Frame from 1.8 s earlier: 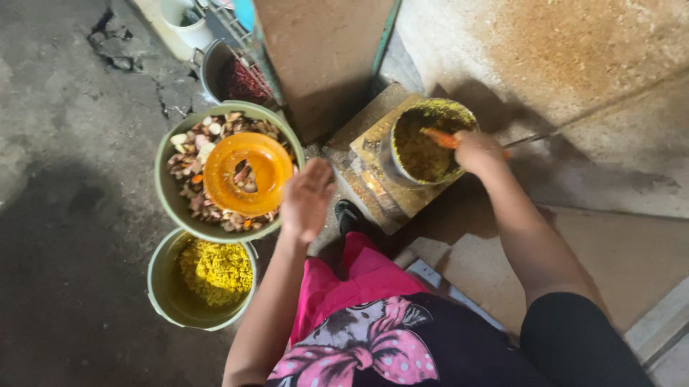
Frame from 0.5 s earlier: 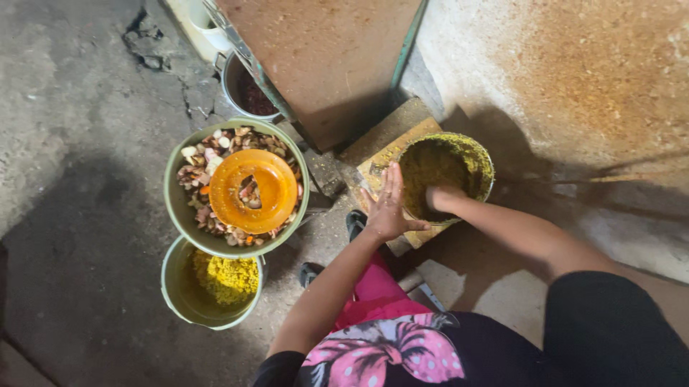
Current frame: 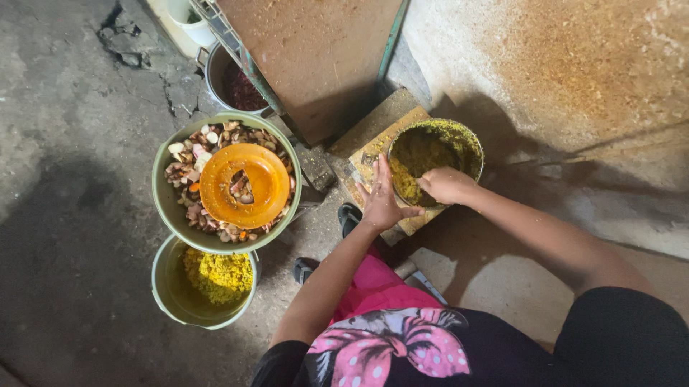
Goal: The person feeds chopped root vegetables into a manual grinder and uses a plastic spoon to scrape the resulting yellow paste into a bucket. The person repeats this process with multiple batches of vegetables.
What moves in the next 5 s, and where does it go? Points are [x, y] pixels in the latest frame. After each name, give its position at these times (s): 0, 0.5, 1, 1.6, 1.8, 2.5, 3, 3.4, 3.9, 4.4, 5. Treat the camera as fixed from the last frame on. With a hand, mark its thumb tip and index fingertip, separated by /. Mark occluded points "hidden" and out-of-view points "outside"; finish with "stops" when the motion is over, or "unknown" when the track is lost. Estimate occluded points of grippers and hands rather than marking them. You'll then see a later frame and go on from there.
orange plastic spoon: [415, 183] [442, 171] [460, 149] [226, 212] [172, 244] [263, 197] [477, 139] [444, 163] hidden hidden [479, 156]
left hand: [425, 216]/[379, 154] [405, 210]/[351, 162] [341, 173]/[346, 167] [221, 273]/[242, 248] [204, 327]/[224, 301] [179, 312]/[190, 286] [267, 206]/[286, 191] [397, 206]/[370, 170] [416, 207]/[383, 168] stops
right hand: [420, 182]/[428, 190] [448, 169]/[455, 174] [466, 147]/[476, 152] [233, 215]/[241, 205] [192, 248]/[178, 235] [279, 202]/[280, 205] [472, 149]/[479, 138] [437, 146]/[435, 150] [427, 152]/[423, 149] [425, 158]/[421, 156] [454, 172]/[452, 175]

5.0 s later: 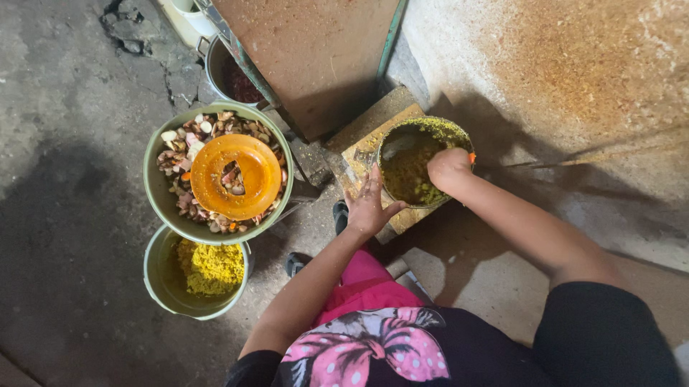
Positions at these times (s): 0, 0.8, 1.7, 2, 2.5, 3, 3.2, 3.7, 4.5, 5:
orange plastic spoon: [470, 158] [433, 199] [430, 183] [425, 165] [452, 166] [438, 162] [384, 160] [181, 222] [316, 170] [461, 132]
left hand: [405, 207]/[373, 165] [408, 211]/[375, 167] [409, 206]/[375, 163] [402, 204]/[365, 161] [383, 179]/[368, 153] [374, 164]/[392, 162] [314, 175]/[348, 169] [178, 372]/[196, 333] [208, 301]/[231, 274] [254, 224]/[284, 209]
right hand: [445, 173]/[444, 176] [407, 191]/[409, 197] [399, 164]/[406, 170] [416, 169]/[429, 172] [445, 168]/[460, 174] [439, 168]/[457, 171] [390, 168]/[407, 168] [182, 230]/[185, 230] [324, 179]/[321, 179] [474, 146]/[468, 126]

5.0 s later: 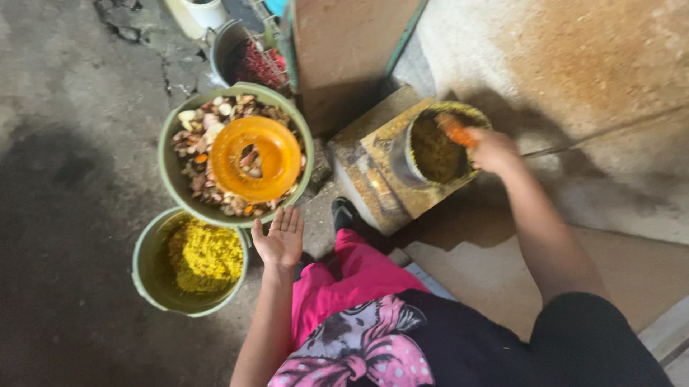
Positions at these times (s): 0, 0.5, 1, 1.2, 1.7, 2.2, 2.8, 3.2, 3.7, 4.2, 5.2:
orange plastic spoon: [459, 134] [466, 136] [471, 135] [464, 151] [447, 154] [429, 157] [430, 155] [431, 154] [432, 152] [477, 134] [171, 226]
left hand: [255, 219]/[284, 205] [277, 207]/[305, 199] [284, 205]/[310, 198] [282, 207]/[307, 200] [295, 205]/[319, 201] [304, 197]/[327, 194] [312, 202]/[333, 200] [310, 201]/[330, 199] [294, 200]/[315, 195] [246, 237]/[271, 222] [203, 344]/[223, 313]
right hand: [471, 148]/[465, 130] [442, 153]/[443, 156] [449, 155]/[450, 157] [441, 171]/[443, 173] [414, 174]/[412, 177] [419, 160]/[427, 159] [420, 158]/[418, 157] [410, 165]/[408, 162] [427, 158]/[438, 154] [477, 138]/[482, 138] [181, 231]/[154, 218]

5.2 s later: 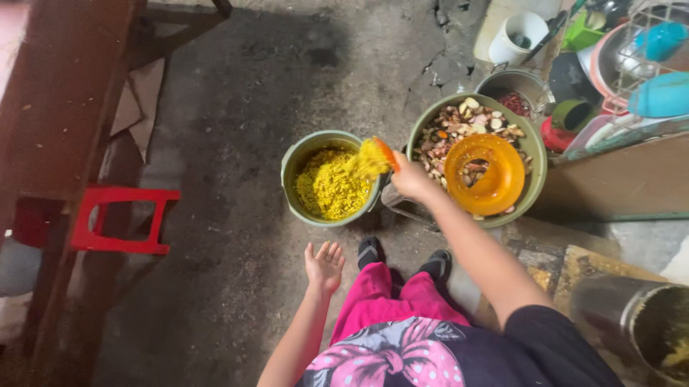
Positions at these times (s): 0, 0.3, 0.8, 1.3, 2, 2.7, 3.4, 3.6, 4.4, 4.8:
orange plastic spoon: [390, 158] [380, 164] [542, 277] [613, 334] [660, 365] [643, 347] [625, 329] [641, 345] [601, 298] [399, 185]
left hand: [308, 241]/[330, 236] [309, 235]/[332, 231] [384, 218]/[402, 226] [561, 324]/[569, 274] [571, 338]/[581, 281] [574, 342]/[583, 283] [589, 348]/[595, 288] [591, 347]/[588, 286] [485, 242]/[477, 221] [343, 199]/[343, 198]
right hand: [392, 167]/[387, 143] [380, 181]/[380, 156] [543, 295]/[549, 270] [632, 321]/[627, 316] [607, 349]/[605, 346] [570, 307]/[564, 311] [640, 318]/[624, 319] [656, 341]/[637, 339] [596, 307]/[591, 296] [403, 219]/[405, 185]

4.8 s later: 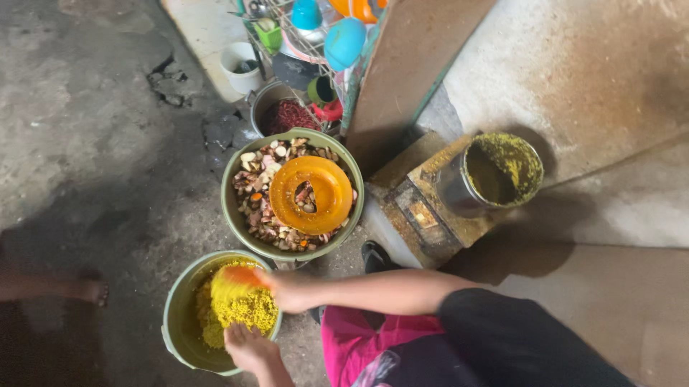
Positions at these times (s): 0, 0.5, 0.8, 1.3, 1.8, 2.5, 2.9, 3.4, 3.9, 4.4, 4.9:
orange plastic spoon: [250, 278] [347, 226] [505, 164] [481, 190] [472, 189] [461, 188] [473, 175] [275, 271] [246, 279] [286, 254] [319, 228]
left hand: [227, 334]/[231, 328] [262, 286]/[267, 275] [306, 222]/[308, 212] [435, 197]/[439, 191] [445, 204]/[445, 199] [382, 194]/[390, 188] [325, 237]/[333, 231] [234, 310]/[245, 289] [231, 309]/[238, 287] [270, 262]/[274, 249] [312, 235]/[310, 223]
right hand: [283, 296]/[254, 271] [354, 234]/[349, 229] [508, 177]/[501, 171] [480, 171]/[480, 171] [460, 179]/[454, 180] [470, 195]/[455, 187] [482, 184]/[470, 173] [292, 282]/[260, 272] [262, 287]/[245, 268] [301, 266]/[286, 247] [332, 241]/[323, 221]

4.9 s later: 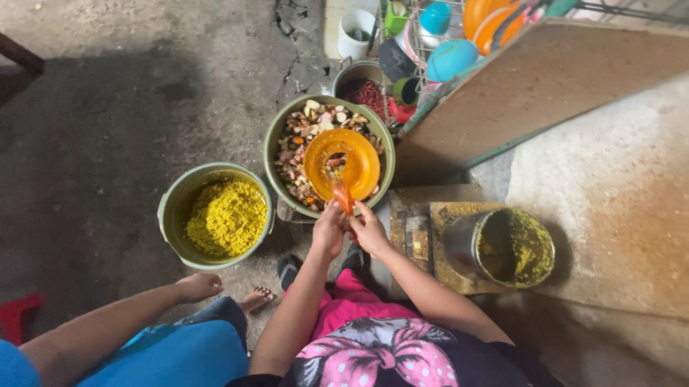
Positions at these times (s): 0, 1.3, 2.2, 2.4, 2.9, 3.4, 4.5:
orange plastic spoon: [344, 201] [313, 173] [311, 158] [317, 168] [319, 190] [312, 197] [294, 181]
orange plastic plate with a hole: [341, 166] [339, 163] [410, 162] [497, 199] [523, 247] [518, 256] [526, 272]
left hand: [336, 202]/[340, 192] [323, 177]/[315, 176] [324, 169]/[323, 166] [313, 172]/[321, 183] [327, 200]/[325, 201] [319, 208]/[319, 203] [290, 195]/[290, 180]
right hand: [348, 218]/[351, 198] [400, 239]/[399, 229] [433, 193]/[432, 186] [515, 244]/[514, 232] [524, 291]/[527, 285] [537, 312]/[528, 307] [425, 249]/[419, 245]

